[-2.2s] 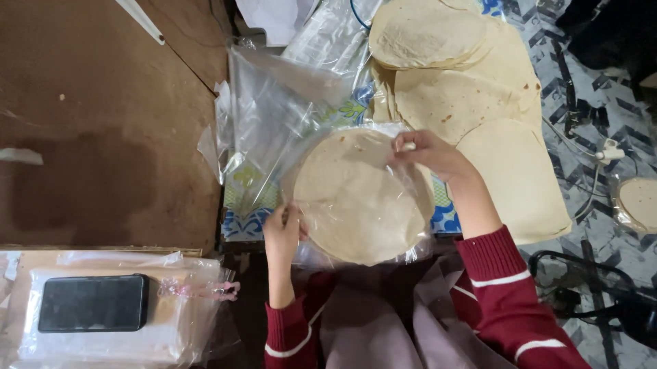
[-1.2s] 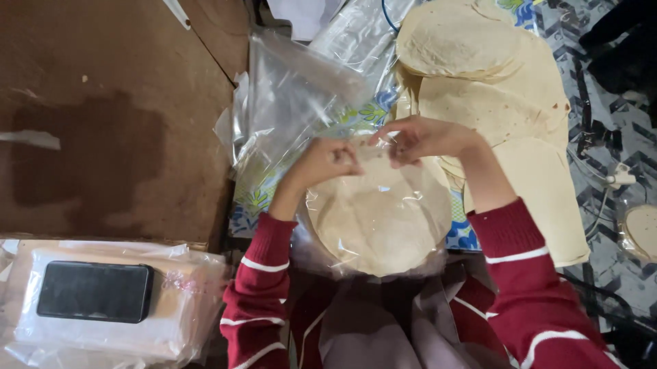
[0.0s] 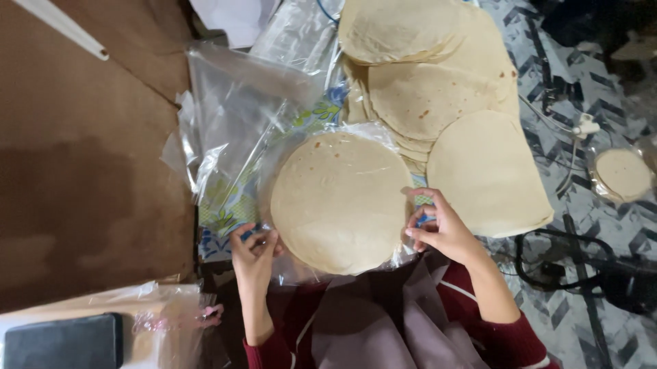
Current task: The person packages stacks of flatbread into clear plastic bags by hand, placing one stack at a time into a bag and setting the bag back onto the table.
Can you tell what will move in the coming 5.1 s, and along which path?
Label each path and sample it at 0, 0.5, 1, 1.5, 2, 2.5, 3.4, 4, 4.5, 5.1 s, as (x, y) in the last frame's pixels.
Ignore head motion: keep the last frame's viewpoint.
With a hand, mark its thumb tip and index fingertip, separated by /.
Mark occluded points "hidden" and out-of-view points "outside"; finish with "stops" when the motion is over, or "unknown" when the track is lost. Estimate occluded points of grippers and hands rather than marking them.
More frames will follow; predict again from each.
round pale flatbread: (488, 174) (492, 164) (613, 197) (412, 298) (337, 200) (340, 196) (344, 192) stops
clear plastic sheet: hidden hidden hidden hidden hidden hidden (294, 219) (353, 267) (334, 223) (358, 269)
left hand: (274, 234)/(253, 226) (274, 247)/(261, 239) (274, 258)/(255, 247) (337, 304)/(341, 284) (283, 223)/(277, 227) (279, 199)/(272, 208) (332, 230)/(322, 225) (265, 298)/(267, 294) (234, 156)/(250, 159) (317, 273)/(308, 281)
right hand: (408, 232)/(410, 196) (448, 188)/(451, 182) (646, 215)/(656, 199) (444, 238)/(419, 223) (381, 185)/(387, 150) (384, 160)/(386, 133) (333, 265)/(324, 228) (453, 178)/(448, 173) (389, 253)/(383, 223) (405, 248)/(418, 224)

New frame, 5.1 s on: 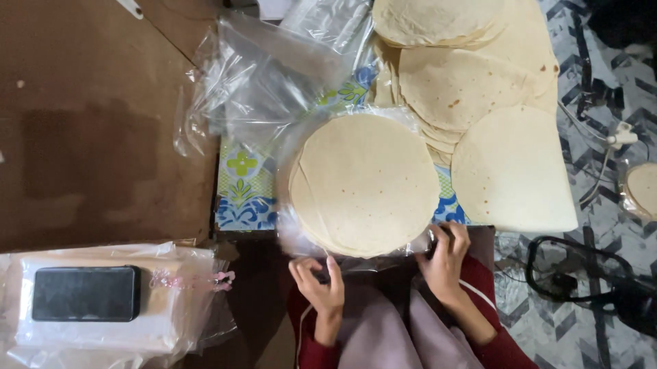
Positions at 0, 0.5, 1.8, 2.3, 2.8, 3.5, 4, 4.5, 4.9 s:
clear plastic sheet: (370, 261) (386, 278) (333, 226) (335, 207) (277, 149) (328, 211) (353, 177) (355, 180) (359, 185)
left hand: (329, 260)/(319, 265) (364, 291)/(360, 288) (313, 232)/(299, 252) (298, 249)/(300, 262) (253, 249)/(264, 266) (311, 305)/(320, 307) (273, 239)/(306, 232) (302, 200)/(301, 207) (306, 222)/(305, 226)
right hand: (419, 246)/(437, 224) (423, 247)/(434, 224) (375, 270)/(360, 239) (335, 184)/(337, 184) (346, 14)/(342, 9) (355, 210)/(328, 214) (412, 144)/(399, 129) (412, 170)/(415, 133) (425, 209)/(433, 168)

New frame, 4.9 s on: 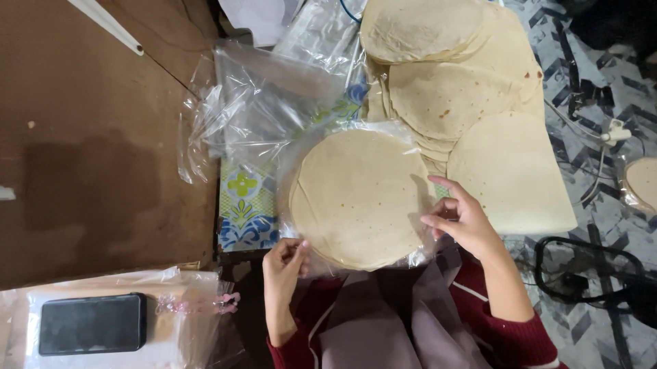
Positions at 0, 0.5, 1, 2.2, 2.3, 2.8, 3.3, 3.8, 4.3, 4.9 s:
flatbread with an orange-brown blotch: (510, 172) (510, 172) (510, 172) (364, 186) (361, 188) (357, 196) (354, 212) (357, 199) (358, 205) (362, 199)
left hand: (306, 242)/(305, 245) (299, 232)/(271, 213) (386, 231)/(352, 184) (329, 224)/(329, 231) (323, 221)/(326, 227) (310, 212)/(303, 227) (314, 223)/(305, 227) (306, 211)/(305, 205) (303, 211)/(301, 220) (306, 202)/(296, 209)
right hand: (424, 220)/(428, 179) (419, 214)/(430, 180) (450, 200)/(492, 169) (409, 174)/(418, 148) (397, 178)/(415, 143) (411, 182)/(418, 141) (401, 201)/(397, 167) (417, 162)/(419, 173) (423, 168)/(424, 170) (410, 171)/(427, 163)

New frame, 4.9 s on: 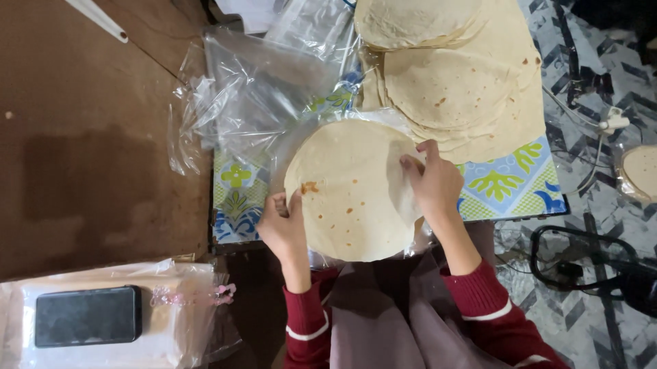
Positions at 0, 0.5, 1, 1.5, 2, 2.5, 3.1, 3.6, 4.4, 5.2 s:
clear plastic sheet: (238, 107) (238, 107) (245, 142) (381, 262) (348, 187) (330, 248) (295, 206) (312, 214) (344, 193) (352, 184)
left hand: (299, 193)/(289, 200) (277, 186)/(254, 168) (245, 160)/(249, 148) (339, 252)/(340, 253) (288, 205)/(281, 219) (314, 250)/(305, 254) (275, 282)/(264, 305) (242, 293)/(256, 294) (286, 180)/(291, 181) (300, 222)/(295, 228)
right hand: (403, 160)/(421, 152) (330, 220)/(326, 182) (337, 218)/(334, 180) (467, 252)/(402, 202) (438, 179)/(412, 172) (342, 223)/(338, 224) (311, 111)/(297, 118) (305, 49)/(326, 20) (404, 148)/(407, 123) (421, 190)/(436, 158)

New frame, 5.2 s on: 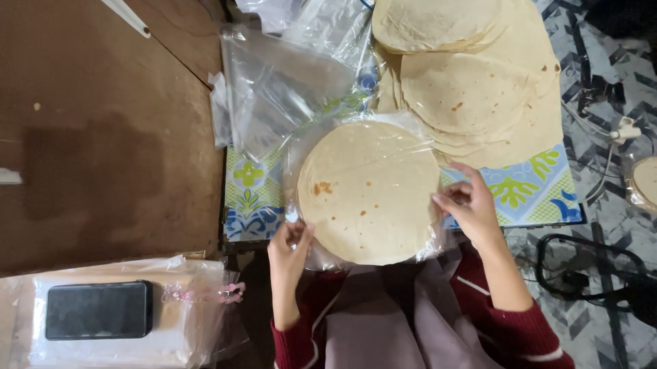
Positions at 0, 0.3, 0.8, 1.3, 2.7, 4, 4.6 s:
small stack of flatbreads: (437, 23) (437, 23) (437, 23) (437, 23) (437, 23) outside (516, 163)
left hand: (309, 226)/(304, 231) (305, 233)/(300, 235) (289, 221)/(285, 220) (334, 194)/(312, 164) (351, 160)/(343, 130) (367, 172)/(352, 133) (363, 168)/(350, 129)
right hand: (435, 199)/(452, 167) (434, 210)/(444, 182) (439, 203)/(442, 178) (360, 215)/(377, 163) (417, 85)/(429, 45) (652, 107)/(644, 104) (466, 208)/(472, 176)

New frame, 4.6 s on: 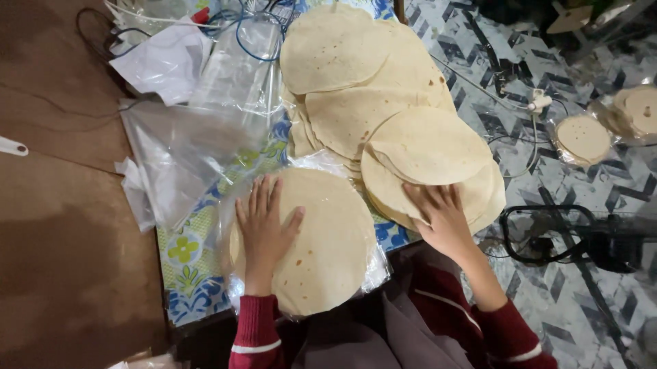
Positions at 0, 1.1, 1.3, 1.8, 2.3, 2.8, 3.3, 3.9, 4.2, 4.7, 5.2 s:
small stack of flatbreads: (433, 167) (413, 184) stops
clear plastic sheet: hidden hidden hidden hidden (185, 161) (335, 309) (296, 230) (302, 236) (295, 236) (300, 243) (298, 244)
left hand: (301, 211)/(277, 179) (266, 279)/(258, 275) (255, 268)/(245, 285) (227, 240)/(208, 234) (225, 188)/(229, 187) outside (222, 220)/(216, 234) (224, 225)/(190, 219) (242, 267)/(208, 252) (242, 260)/(212, 248) (249, 286)/(221, 273)
right hand: (410, 218)/(404, 187) (363, 194)/(353, 190) (339, 206)/(333, 183) (315, 246)/(306, 210) (301, 274)/(283, 248) (365, 254)/(360, 240) (343, 181)/(339, 148) (348, 175)/(331, 165) (349, 213)/(342, 176) (334, 203)/(322, 178) (357, 224)/(349, 204)

